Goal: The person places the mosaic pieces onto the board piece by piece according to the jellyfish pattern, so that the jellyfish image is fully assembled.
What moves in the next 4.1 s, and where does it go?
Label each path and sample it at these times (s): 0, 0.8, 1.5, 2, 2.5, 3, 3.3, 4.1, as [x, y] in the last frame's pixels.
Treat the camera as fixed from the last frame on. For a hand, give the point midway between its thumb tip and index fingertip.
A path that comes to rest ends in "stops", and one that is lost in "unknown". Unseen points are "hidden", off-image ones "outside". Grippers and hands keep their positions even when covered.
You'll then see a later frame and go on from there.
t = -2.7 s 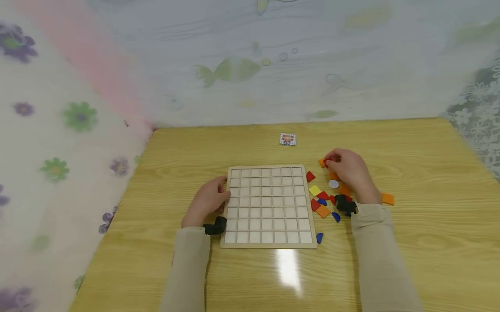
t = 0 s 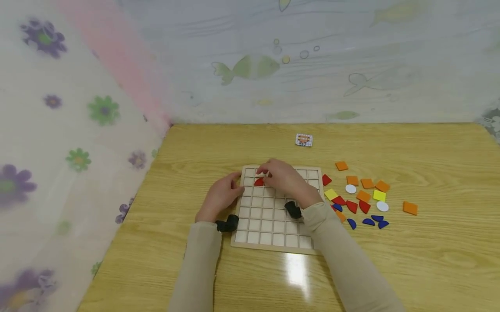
orange square tile: [341, 166] [341, 166] [341, 166] [340, 165] [333, 161] [308, 165] [298, 169] [273, 180]
right hand: [259, 177] [305, 163] [335, 163] [335, 167] [327, 163] [303, 165] [292, 166] [271, 178]

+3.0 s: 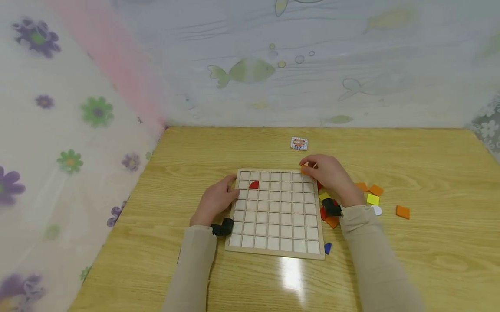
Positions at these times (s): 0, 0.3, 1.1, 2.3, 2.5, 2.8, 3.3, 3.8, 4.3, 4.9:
orange square tile: [304, 168] [294, 172] [269, 183] [264, 185] stops
right hand: [299, 168] [288, 169] [267, 181] [262, 184] [263, 184] [265, 183] [292, 179] [317, 175] [338, 179] [343, 184]

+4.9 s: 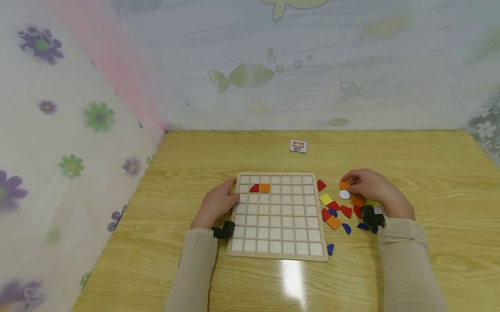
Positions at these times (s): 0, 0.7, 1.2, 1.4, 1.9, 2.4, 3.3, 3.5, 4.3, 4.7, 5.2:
orange square tile: [345, 185] [344, 184] [332, 177] [322, 178] [302, 182] [281, 185] [276, 188] stops
right hand: [342, 185] [340, 184] [328, 175] [318, 176] [295, 180] [277, 181] [274, 186] [274, 186] [305, 182] [327, 173] [349, 179]

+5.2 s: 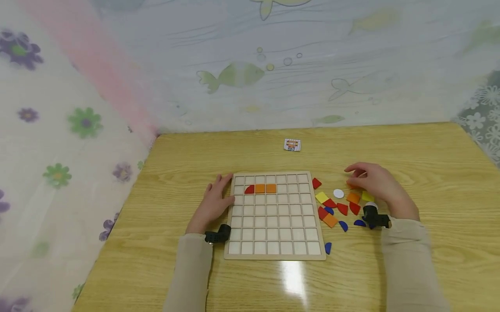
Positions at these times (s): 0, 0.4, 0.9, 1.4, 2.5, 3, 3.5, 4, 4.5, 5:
orange square tile: [353, 185] [353, 184] [352, 185] [333, 179] [291, 182] [282, 188] stops
right hand: [344, 176] [348, 184] [346, 184] [327, 176] [287, 180] [280, 185] [282, 181] [297, 172] [312, 175] [313, 182]

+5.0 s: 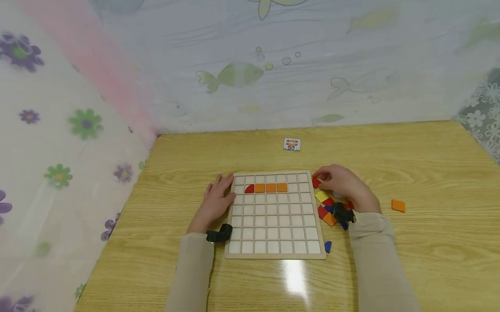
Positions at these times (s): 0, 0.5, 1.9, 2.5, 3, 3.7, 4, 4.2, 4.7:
red quarter-circle tile: [316, 182] [318, 181] [297, 185] [292, 187] stops
right hand: [313, 181] [316, 182] [292, 181] [288, 183] [296, 176] [318, 193] [318, 197] [319, 196] [316, 191]

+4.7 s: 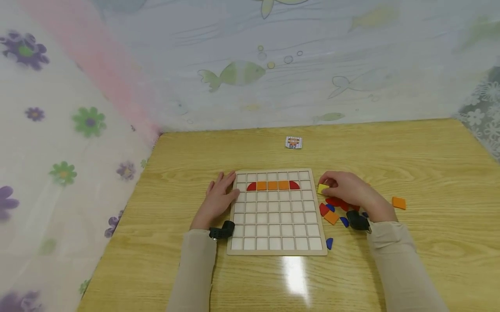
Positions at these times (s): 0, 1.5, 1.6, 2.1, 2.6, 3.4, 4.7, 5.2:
yellow square tile: [323, 189] [257, 190] [255, 191] [251, 195] stops
right hand: [318, 188] [254, 187] [252, 189] [248, 193] [248, 193] [257, 187] [333, 191] [329, 193]

